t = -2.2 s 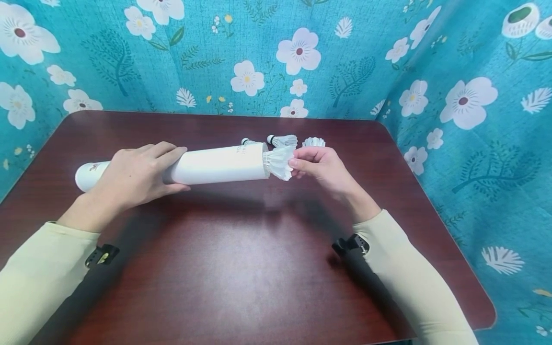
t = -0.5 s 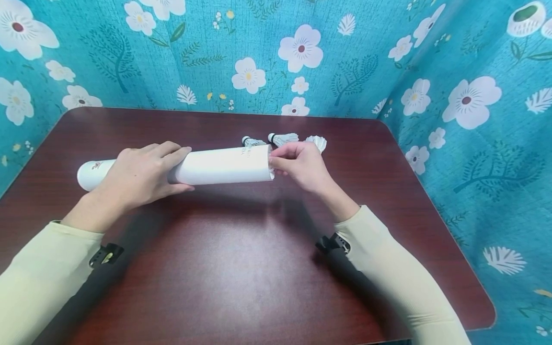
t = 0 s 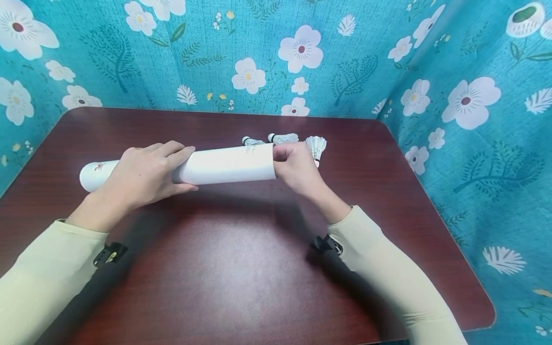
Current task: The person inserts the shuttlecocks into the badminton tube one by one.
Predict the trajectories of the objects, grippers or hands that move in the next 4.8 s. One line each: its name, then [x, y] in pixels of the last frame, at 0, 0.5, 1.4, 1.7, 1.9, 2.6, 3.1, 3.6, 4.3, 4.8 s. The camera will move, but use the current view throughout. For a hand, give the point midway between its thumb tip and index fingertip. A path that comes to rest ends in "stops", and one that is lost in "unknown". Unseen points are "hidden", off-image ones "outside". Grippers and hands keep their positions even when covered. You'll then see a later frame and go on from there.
white badminton tube: [180, 169] [176, 169] [167, 168] stops
white feather shuttlecock: [316, 149] [316, 149] [316, 149] [316, 149] [316, 149] [306, 148] [307, 149] [301, 150] [277, 146] [272, 157]
left hand: [198, 171] [194, 171] [184, 170] stops
right hand: [267, 161] [266, 162] [314, 143] [327, 140] [329, 139] [329, 143] [330, 152] [330, 154] [322, 156] [302, 160]

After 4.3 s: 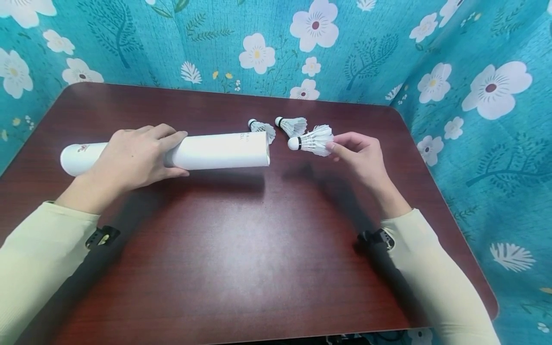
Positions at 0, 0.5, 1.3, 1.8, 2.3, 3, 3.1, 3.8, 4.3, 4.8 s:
white feather shuttlecock: [312, 142] [292, 147] [276, 151] [274, 151] [274, 149] [273, 152] [272, 152] [272, 151] stops
white feather shuttlecock: [292, 126] [292, 126] [292, 126] [292, 126] [292, 126] [292, 127] [291, 127] [291, 126] [300, 126] [307, 125]
right hand: [334, 144] [313, 149] [285, 159] [308, 153] [322, 136] [301, 129] [300, 128] [304, 127] [319, 127] [328, 129]

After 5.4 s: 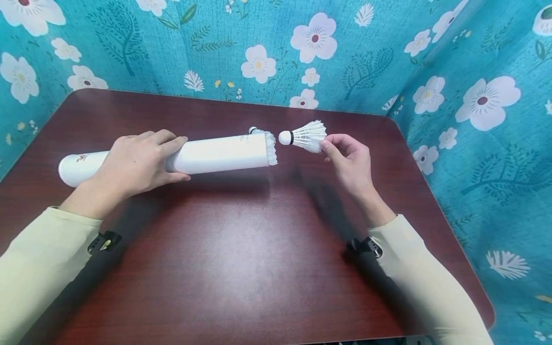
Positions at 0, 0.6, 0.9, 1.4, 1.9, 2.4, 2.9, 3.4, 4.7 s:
white badminton tube: [168, 159] [170, 160] [170, 160] [169, 160] [172, 159] [165, 158] [158, 157] [152, 158] [152, 158]
white feather shuttlecock: [304, 137] [290, 146] [283, 146] [277, 145] [273, 149] [267, 148] [260, 145] [256, 144] [255, 146]
white feather shuttlecock: [258, 131] [258, 131] [258, 131] [258, 131] [258, 131] [258, 131] [258, 131] [263, 138] [272, 137]
left hand: [190, 160] [192, 162] [193, 162] [191, 161] [193, 161] [186, 160] [178, 159] stops
right hand: [327, 143] [310, 154] [297, 157] [286, 157] [278, 159] [292, 146] [277, 144] [265, 145] [288, 138]

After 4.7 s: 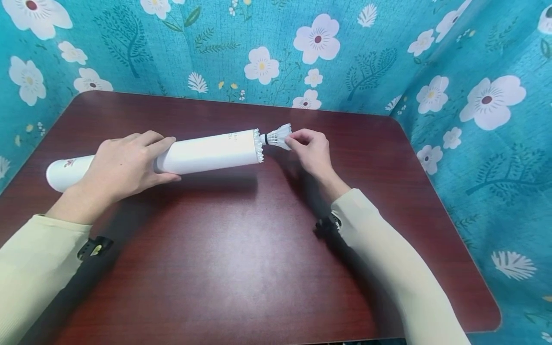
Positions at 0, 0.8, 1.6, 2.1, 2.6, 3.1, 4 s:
white badminton tube: [157, 159] [164, 159] [171, 160] stops
white feather shuttlecock: [259, 147] [265, 149] [271, 153] hidden hidden hidden hidden
white feather shuttlecock: [277, 138] [307, 146] [299, 155] [285, 155] [276, 156] hidden hidden
left hand: [179, 162] [185, 161] [193, 162] [195, 163] stops
right hand: [291, 138] [314, 144] [297, 157] [289, 160] [283, 162] [281, 163] [308, 161]

